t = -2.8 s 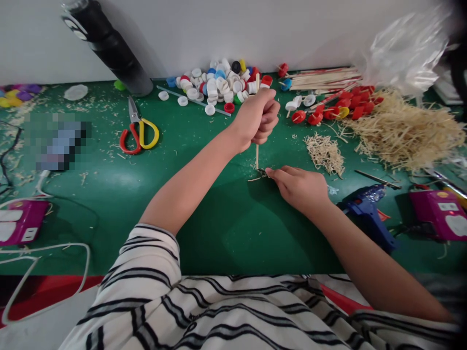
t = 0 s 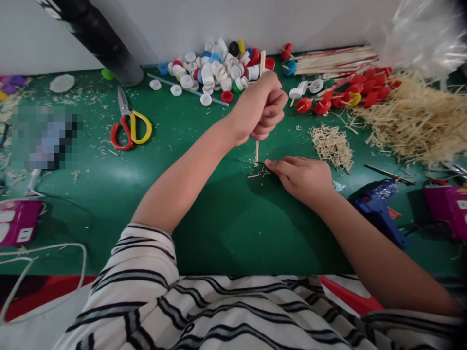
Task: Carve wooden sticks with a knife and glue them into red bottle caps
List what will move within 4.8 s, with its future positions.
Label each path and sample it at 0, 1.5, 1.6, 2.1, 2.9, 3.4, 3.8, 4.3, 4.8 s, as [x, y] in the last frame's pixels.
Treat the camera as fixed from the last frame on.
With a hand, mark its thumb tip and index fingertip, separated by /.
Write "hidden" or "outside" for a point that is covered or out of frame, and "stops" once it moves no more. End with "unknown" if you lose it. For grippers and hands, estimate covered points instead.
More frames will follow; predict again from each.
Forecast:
small black-handled knife: [266, 165] [266, 168] [266, 167] [277, 166] [273, 166] stops
left hand: [286, 80]/[261, 104] [294, 38]/[261, 106] [293, 40]/[261, 106] [288, 85]/[265, 112] [279, 80]/[261, 103] [280, 86]/[260, 110] [287, 87]/[264, 110] [279, 82]/[259, 109] [286, 80]/[259, 110]
right hand: [274, 166]/[268, 166] [275, 168]/[270, 168] [276, 168]/[271, 169] [278, 165]/[271, 163] [274, 164]/[279, 173] [273, 166]/[275, 174] stops

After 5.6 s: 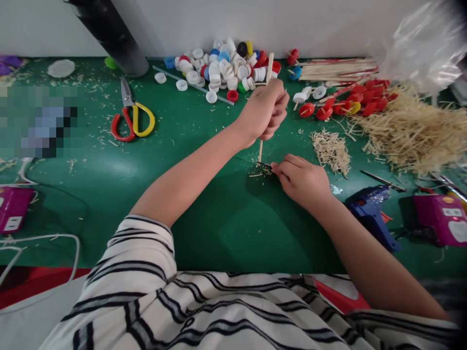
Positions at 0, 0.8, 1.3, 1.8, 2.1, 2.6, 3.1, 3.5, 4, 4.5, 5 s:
thin wooden stick: [266, 109] [268, 106] [267, 111] [264, 111] [263, 112] [276, 110] [274, 109] [274, 108] [275, 109] [276, 109] [287, 105]
small black-handled knife: [271, 167] [267, 167] [279, 169] [274, 170] [277, 171] [282, 170] [282, 170] [276, 169] [275, 169] [276, 165] [281, 185]
left hand: [292, 82]/[267, 109] [304, 67]/[271, 107] [299, 87]/[269, 110] [293, 89]/[269, 109] [302, 74]/[269, 109] [296, 103]/[271, 128] [294, 104]/[269, 125] [291, 106]/[269, 126] [298, 102]/[268, 127] [299, 107]/[268, 130] [315, 92]/[287, 141]
right hand: [274, 167]/[277, 175] [273, 167]/[275, 175] [281, 169]/[281, 174] [276, 168]/[274, 172] [279, 170]/[276, 173] [284, 170]/[281, 174] [282, 167]/[281, 173] [277, 164]/[278, 174] [274, 166]/[275, 174] [276, 166]/[282, 170] [266, 190]/[281, 176]

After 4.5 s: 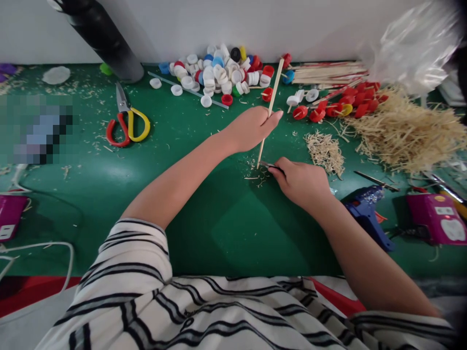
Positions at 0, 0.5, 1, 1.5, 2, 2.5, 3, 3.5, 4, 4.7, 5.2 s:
thin wooden stick: [270, 113] [279, 109] [286, 132] [300, 132] [266, 98] [262, 114] [265, 114] stops
small black-handled knife: [272, 167] [276, 187] [278, 211] [277, 211] [277, 174] [274, 163] [264, 161] [267, 155] [263, 162] [265, 156] [263, 161]
left hand: [292, 111]/[263, 134] [306, 96]/[281, 144] [312, 115]/[297, 163] [327, 115]/[300, 161] [294, 72]/[275, 106] [305, 30]/[262, 102] [307, 54]/[267, 105] [306, 32]/[286, 97] [294, 64]/[270, 108] [311, 57]/[271, 115] [304, 61]/[269, 108]
right hand: [273, 168]/[278, 172] [262, 193]/[276, 179] [266, 232]/[270, 199] [270, 229]/[268, 204] [274, 175]/[271, 184] [274, 166]/[271, 161] [268, 161]/[265, 164] [270, 158]/[266, 162] [267, 164]/[264, 166] [270, 158]/[267, 161] [267, 162]/[264, 165]

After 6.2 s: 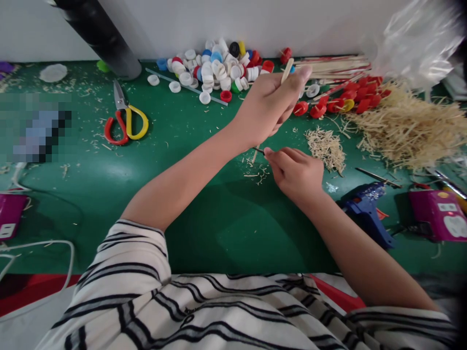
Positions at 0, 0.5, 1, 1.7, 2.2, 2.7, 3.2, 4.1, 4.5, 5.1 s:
thin wooden stick: [271, 112] [269, 110] [262, 108] [266, 107] [262, 107] [262, 105] [267, 107] [268, 107] [269, 106] [266, 111]
small black-handled knife: [265, 154] [261, 160] [268, 158] [266, 156] [265, 160] [264, 164] [268, 151] [269, 153] [264, 163] [269, 151]
left hand: [324, 43]/[276, 110] [305, 58]/[271, 104] [285, 58]/[269, 101] [301, 58]/[274, 104] [286, 58]/[266, 92] [295, 52]/[265, 95] [306, 57]/[274, 105] [313, 57]/[274, 105] [301, 66]/[274, 105] [305, 58]/[278, 107]
right hand: [269, 155]/[265, 158] [266, 162]/[263, 163] [271, 160]/[268, 162] [268, 157]/[267, 162] [269, 162]/[265, 163] [269, 166]/[265, 167] [271, 154]/[267, 155] [271, 154]/[269, 158] [268, 165]/[264, 166] [273, 152]/[270, 156]

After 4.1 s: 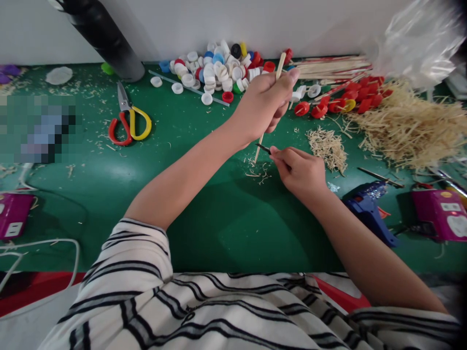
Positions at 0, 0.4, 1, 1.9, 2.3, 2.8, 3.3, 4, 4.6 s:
small black-handled knife: [271, 153] [265, 163] [270, 151] [269, 147] [267, 163] [271, 158] [275, 142] [264, 163] [275, 140]
left hand: [314, 59]/[276, 106] [302, 67]/[276, 106] [306, 60]/[279, 108] [293, 42]/[272, 105] [304, 31]/[271, 103] [306, 37]/[278, 106] [309, 56]/[290, 118] [302, 56]/[281, 116] [312, 66]/[287, 112]
right hand: [273, 154]/[270, 158] [270, 165]/[266, 166] [275, 152]/[272, 156] [272, 152]/[271, 156] [271, 164]/[266, 163] [273, 159]/[269, 160] [278, 141]/[274, 149] [269, 164]/[265, 165] [277, 137]/[276, 151]

